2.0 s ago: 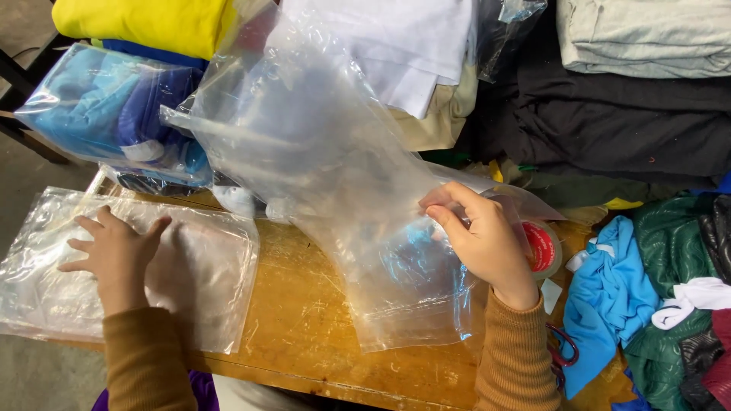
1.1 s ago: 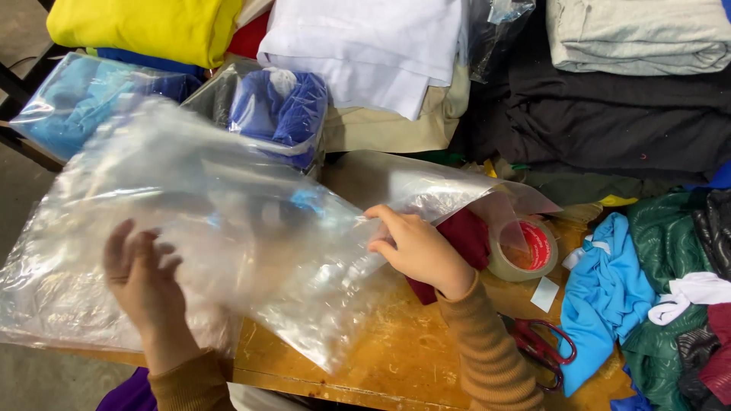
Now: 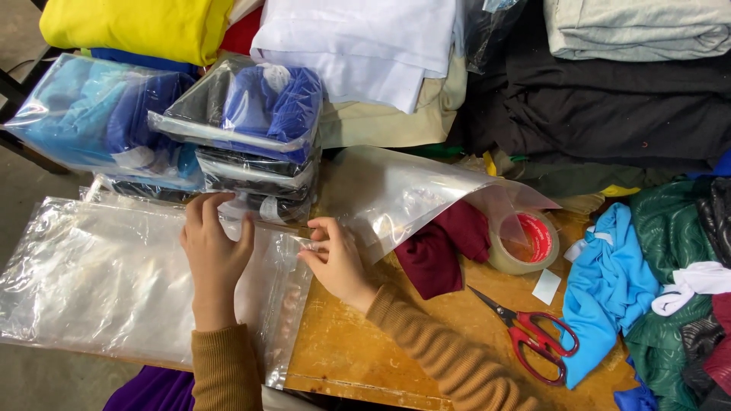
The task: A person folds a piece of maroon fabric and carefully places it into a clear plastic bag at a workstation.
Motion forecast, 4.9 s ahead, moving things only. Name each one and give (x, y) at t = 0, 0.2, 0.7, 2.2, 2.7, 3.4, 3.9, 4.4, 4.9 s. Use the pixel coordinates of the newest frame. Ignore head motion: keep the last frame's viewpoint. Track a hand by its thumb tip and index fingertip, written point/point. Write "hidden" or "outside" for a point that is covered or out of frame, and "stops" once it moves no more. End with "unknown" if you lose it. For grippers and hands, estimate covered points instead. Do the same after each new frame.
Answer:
clear plastic bag: (411, 194) (411, 194) (401, 184) (273, 183) (364, 178) (379, 184) (389, 196) (343, 222) (359, 255)
ribbed maroon fabric bundle with white band: (440, 245) (440, 245) (440, 245) (440, 245) (440, 245) (440, 245) (440, 245) (432, 240) (480, 220)
left hand: (247, 216)/(230, 198) (247, 212)/(245, 204) (249, 218)/(248, 202) (192, 231)/(193, 208) (132, 300)/(58, 314) (273, 303)/(213, 246) (353, 187)/(316, 181) (270, 176)/(243, 146) (320, 173)/(319, 176)
right hand: (302, 253)/(311, 223) (300, 263)/(303, 234) (438, 176)/(436, 177) (428, 187)/(422, 180) (491, 176)/(478, 170) (494, 171)/(486, 167) (508, 173)/(495, 166) (429, 234)/(421, 186) (519, 214)/(508, 169)

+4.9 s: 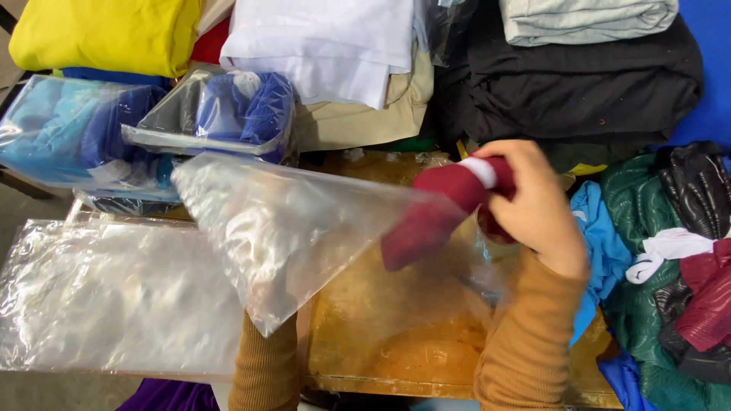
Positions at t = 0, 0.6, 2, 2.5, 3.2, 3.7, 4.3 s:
clear plastic bag: (337, 245) (383, 274) (390, 285) stops
ribbed maroon fabric bundle with white band: (451, 203) (557, 230) (382, 225) (406, 224) (416, 214) (403, 236) (406, 231)
left hand: (295, 170)/(295, 173) (374, 205)/(328, 170) (396, 243)/(394, 188) (417, 269)/(422, 207) (409, 244)/(405, 196) (425, 286)/(411, 194) (430, 268)/(415, 197)
right hand: (491, 197)/(477, 154) (615, 212)/(671, 171) (405, 256)/(406, 174) (395, 255)/(438, 180) (408, 239)/(443, 188) (391, 265)/(417, 210) (384, 267)/(428, 205)

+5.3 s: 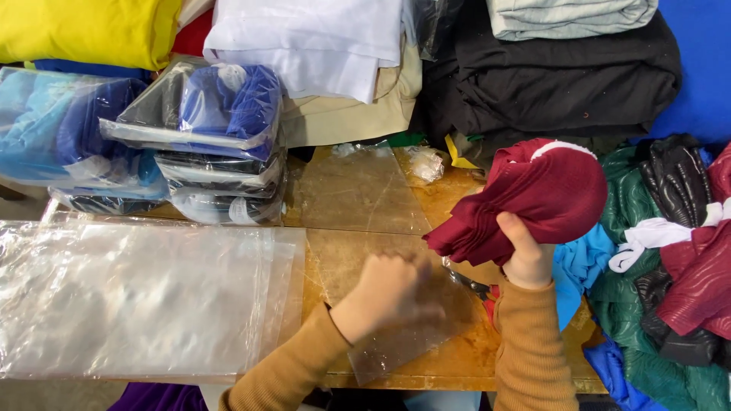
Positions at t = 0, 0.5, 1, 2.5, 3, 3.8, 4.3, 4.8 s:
clear plastic bag: (377, 251) (377, 257) (374, 258) (365, 228) (368, 227) (364, 227) (367, 215) (377, 215)
ribbed maroon fabric bundle with white band: (531, 200) (528, 205) (533, 207) (479, 283) (473, 288) (443, 286) (429, 284) (396, 243)
left hand: (445, 322)/(419, 277) (440, 338)/(433, 316) (439, 346)/(425, 307) (424, 236)/(423, 246) (421, 233)/(422, 246) (423, 242)/(435, 223) (432, 250)/(451, 242) (442, 275)/(462, 247)
right hand: (491, 215)/(510, 186) (502, 221)/(503, 192) (511, 220)/(521, 194) (474, 286)/(487, 246) (467, 297)/(479, 257) (416, 290)/(455, 262) (420, 278)/(430, 251) (416, 293)/(421, 273)

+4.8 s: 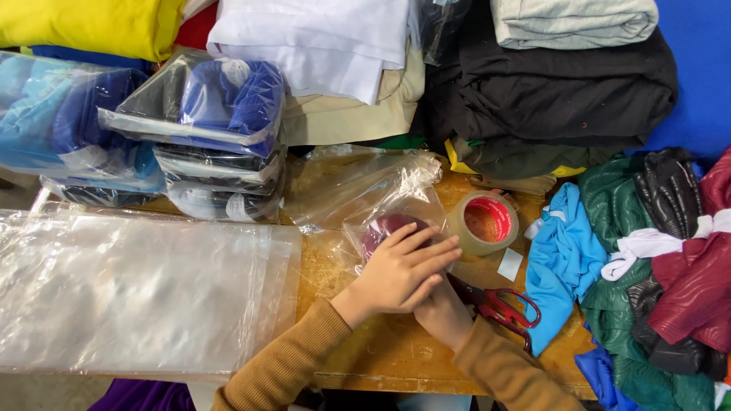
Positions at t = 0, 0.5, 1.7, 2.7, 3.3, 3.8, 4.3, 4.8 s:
clear plastic bag: (377, 217) (384, 222) (416, 232) (381, 289) (398, 255) (387, 262) (393, 259) (389, 265)
ribbed maroon fabric bundle with white band: (394, 245) (389, 242) (409, 224) (329, 283) (375, 238) (342, 236) (356, 241) (355, 244)
shiny patterned maroon fabric bundle with white band: (701, 265) (701, 265) (701, 265) (701, 265) (701, 265) (701, 265) (701, 265) outside
left hand: (440, 279)/(460, 251) (451, 302)/(476, 275) (443, 296)/(470, 327) (454, 351)/(468, 352) (397, 233)/(396, 197) (401, 250)/(393, 217) (400, 247)/(388, 214) (396, 258)/(386, 223)
right hand: (412, 296)/(418, 277) (389, 284)/(399, 253) (414, 248)/(439, 244) (374, 284)/(354, 278) (380, 256)/(380, 223) (389, 265)/(381, 235) (452, 289)/(432, 276) (698, 220)/outside

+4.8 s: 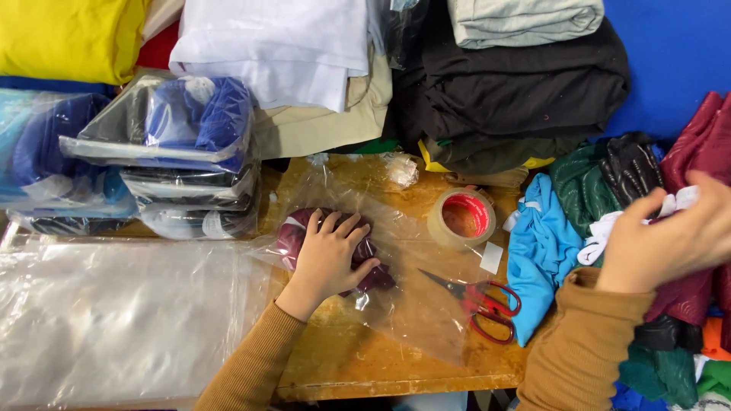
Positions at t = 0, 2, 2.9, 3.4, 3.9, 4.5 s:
clear plastic bag: (371, 268) (367, 278) (340, 321) stops
ribbed maroon fabric bundle with white band: (331, 251) (324, 259) (285, 263) stops
shiny patterned maroon fabric bundle with white band: (691, 211) hidden (323, 310) (324, 289) (365, 242) (315, 236)
left hand: (378, 261)/(366, 228) (369, 259)/(358, 238) (360, 304)/(371, 278) (311, 238)/(366, 257) (333, 228)/(350, 199) (351, 229)/(353, 209)

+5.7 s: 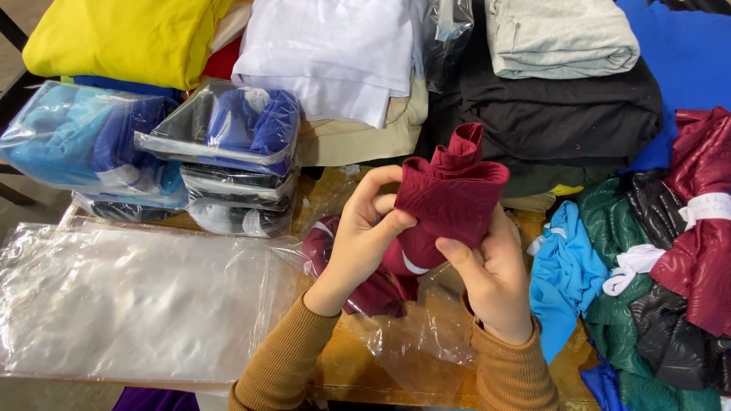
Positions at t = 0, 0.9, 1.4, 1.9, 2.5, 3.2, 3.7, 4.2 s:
shiny patterned maroon fabric bundle with white band: (440, 211) (471, 239) (418, 234) (430, 244) (436, 217) (428, 213) (457, 216) (440, 213)
left hand: (413, 208)/(411, 181) (453, 318)/(441, 265) (429, 245)/(404, 247) (419, 313)/(439, 244) (446, 268)/(442, 213) (418, 251)/(437, 189) (417, 234)/(425, 243) (384, 280)/(389, 149)
right hand: (446, 234)/(452, 196) (562, 183)/(535, 168) (514, 194)/(556, 155) (448, 199)/(468, 161) (446, 206)/(467, 178) (405, 256)/(445, 165) (440, 252)/(460, 179) (432, 248)/(480, 164)

